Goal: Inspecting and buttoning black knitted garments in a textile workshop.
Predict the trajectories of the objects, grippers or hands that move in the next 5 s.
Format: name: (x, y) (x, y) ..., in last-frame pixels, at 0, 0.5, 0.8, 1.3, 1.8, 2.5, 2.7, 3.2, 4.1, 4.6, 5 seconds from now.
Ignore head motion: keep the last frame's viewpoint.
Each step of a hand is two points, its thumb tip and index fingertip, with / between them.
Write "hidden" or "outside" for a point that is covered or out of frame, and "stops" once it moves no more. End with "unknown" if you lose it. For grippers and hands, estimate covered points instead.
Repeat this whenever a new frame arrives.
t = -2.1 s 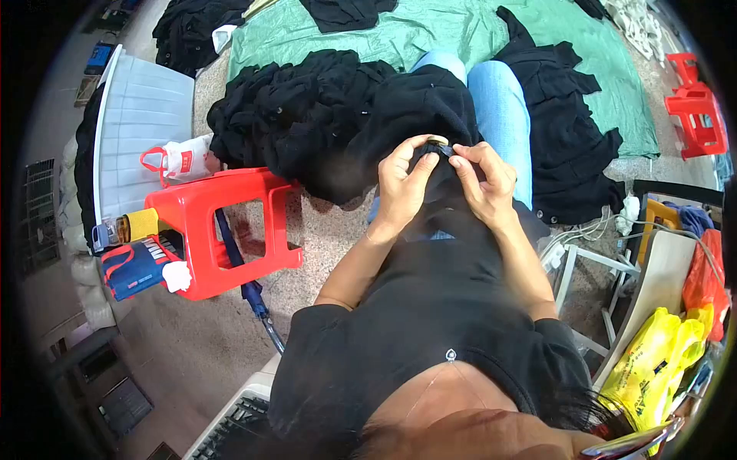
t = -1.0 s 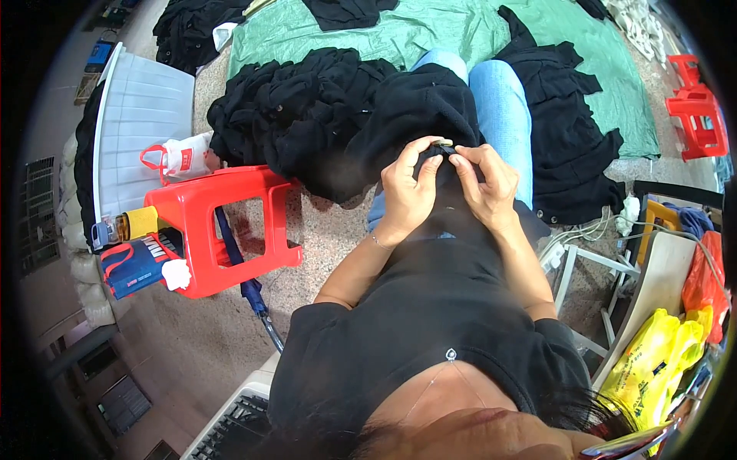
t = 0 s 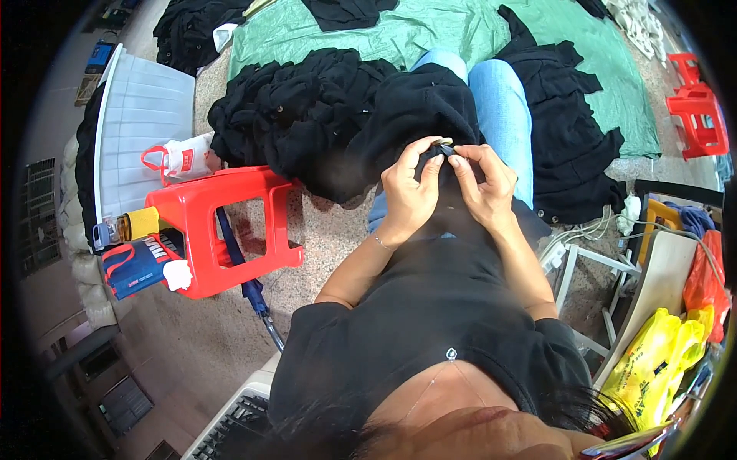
small metal thread snips: (454, 152) (483, 148) (466, 156) (493, 140) (504, 100) (463, 152) (468, 151) (478, 156) (459, 156) stops
left hand: (439, 154)/(437, 138) (439, 154)/(437, 140) (437, 153)/(435, 138) (441, 154)/(440, 141) (441, 159)/(437, 149) (444, 156)/(443, 148) (449, 160)/(446, 151) (452, 168)/(448, 157) (441, 154)/(442, 139) stops
right hand: (453, 158)/(460, 152) (482, 141)/(481, 131) (451, 157)/(453, 146) (471, 138)/(471, 126) (487, 95)/(498, 86) (461, 163)/(464, 140) (465, 156)/(468, 146) (459, 157)/(456, 141) (460, 161)/(466, 150) stops

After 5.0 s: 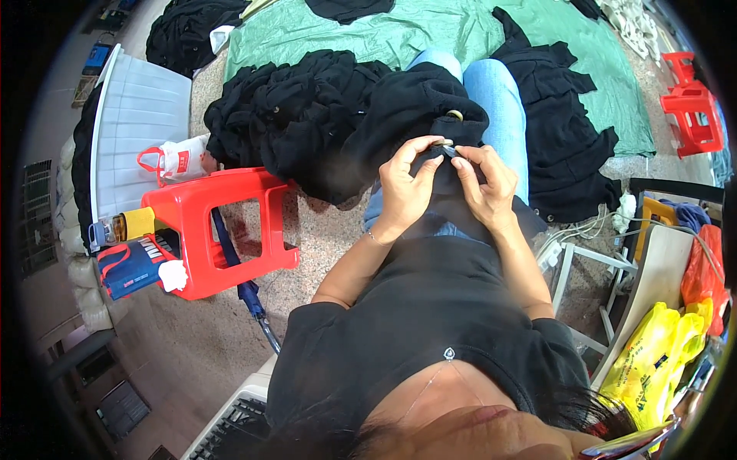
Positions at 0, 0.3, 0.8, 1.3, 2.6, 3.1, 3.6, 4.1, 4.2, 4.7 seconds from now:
black knitted cardigan with buttons: (425, 124) (425, 124) (426, 121) (458, 141) (433, 118) (432, 120) stops
small metal thread snips: (456, 153) (457, 153) (473, 151) (571, 107) (473, 139) (461, 148) (470, 161) (474, 164) (475, 162) (485, 140)
left hand: (438, 155)/(439, 139) (441, 155)/(442, 141) (450, 160)/(442, 135) (452, 174)/(468, 155) (438, 143)/(445, 137) (436, 146)/(445, 138) (439, 147)/(445, 141) (442, 152)/(447, 150) (445, 156)/(449, 153) (444, 154)/(444, 140)
right hand: (455, 159)/(461, 150) (453, 158)/(459, 152) (454, 148)/(455, 139) (545, 89)/(549, 72) (472, 148)/(476, 132) (460, 155)/(466, 140) (453, 163)/(466, 136) (473, 162)/(463, 139) (470, 160)/(460, 140) (473, 144)/(467, 129)

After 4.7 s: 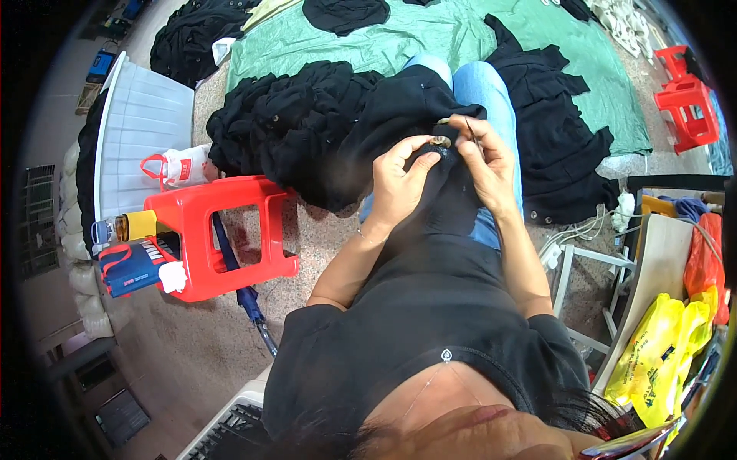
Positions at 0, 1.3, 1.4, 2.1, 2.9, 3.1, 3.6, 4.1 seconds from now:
small metal thread snips: (473, 137) (453, 154) (453, 154) (466, 164) (488, 155) (510, 123) (467, 134) (452, 146)
left hand: (435, 153)/(434, 139) (436, 156)/(435, 141) (436, 156)/(435, 142) (436, 155)/(435, 140) (444, 161)/(439, 143) (445, 172)/(443, 158) (431, 148)/(430, 139) (430, 151)/(431, 141)
right hand: (462, 141)/(456, 127) (455, 161)/(460, 151) (455, 160)/(459, 152) (445, 165)/(457, 152) (469, 137)/(470, 132) (491, 105)/(495, 104) (476, 136)/(471, 128) (454, 152)/(460, 144)

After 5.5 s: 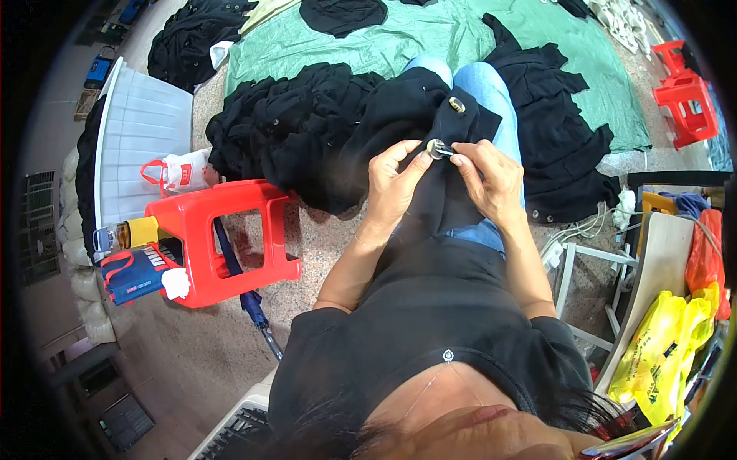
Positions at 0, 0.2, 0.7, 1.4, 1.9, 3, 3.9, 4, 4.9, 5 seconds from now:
small metal thread snips: (450, 152) (450, 152) (459, 167) (473, 145) (454, 152) (454, 153) (475, 154) (473, 146) (458, 154) (460, 155)
right hand: (454, 159)/(460, 150) (452, 158)/(458, 152) (455, 163)/(453, 145) (473, 146)/(467, 135) (457, 159)/(461, 152) (454, 159)/(459, 152) (459, 150)/(457, 140) (468, 150)/(466, 140) (459, 158)/(465, 151) unknown

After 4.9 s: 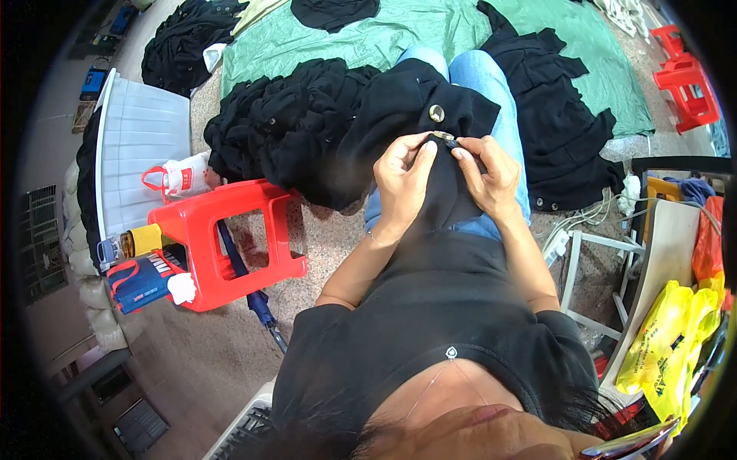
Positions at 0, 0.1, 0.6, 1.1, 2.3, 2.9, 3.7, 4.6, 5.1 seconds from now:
small metal thread snips: (456, 146) (458, 147) (470, 150) (528, 92) (466, 142) (477, 155) (475, 153) (456, 150) (457, 150)
left hand: (431, 146)/(431, 135) (431, 146)/(432, 135) (432, 147)/(433, 137) (440, 171)/(441, 156) (424, 140)/(430, 141) (443, 153)/(440, 147) (449, 154)/(443, 139) (443, 153)/(440, 142) (439, 152)/(436, 139)

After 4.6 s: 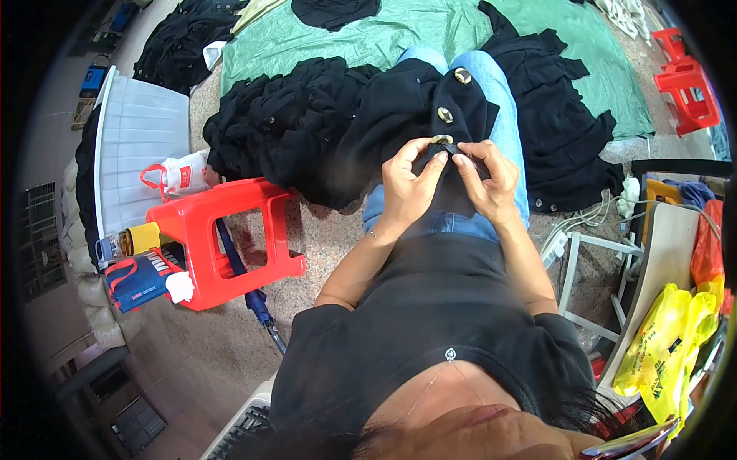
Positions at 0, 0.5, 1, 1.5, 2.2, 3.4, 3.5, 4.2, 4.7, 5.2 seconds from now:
small metal thread snips: (456, 151) (456, 151) (456, 150) (456, 151) (477, 150) (459, 149) (460, 147) (468, 154) (477, 147) (479, 148)
right hand: (456, 156)/(464, 149) (456, 159)/(465, 149) (456, 158)/(465, 149) (456, 159)/(465, 150) (459, 144)/(461, 129) (458, 157)/(467, 144) (457, 156)/(465, 143) (466, 157)/(456, 133) (462, 145)/(462, 142) (470, 153)/(473, 137)

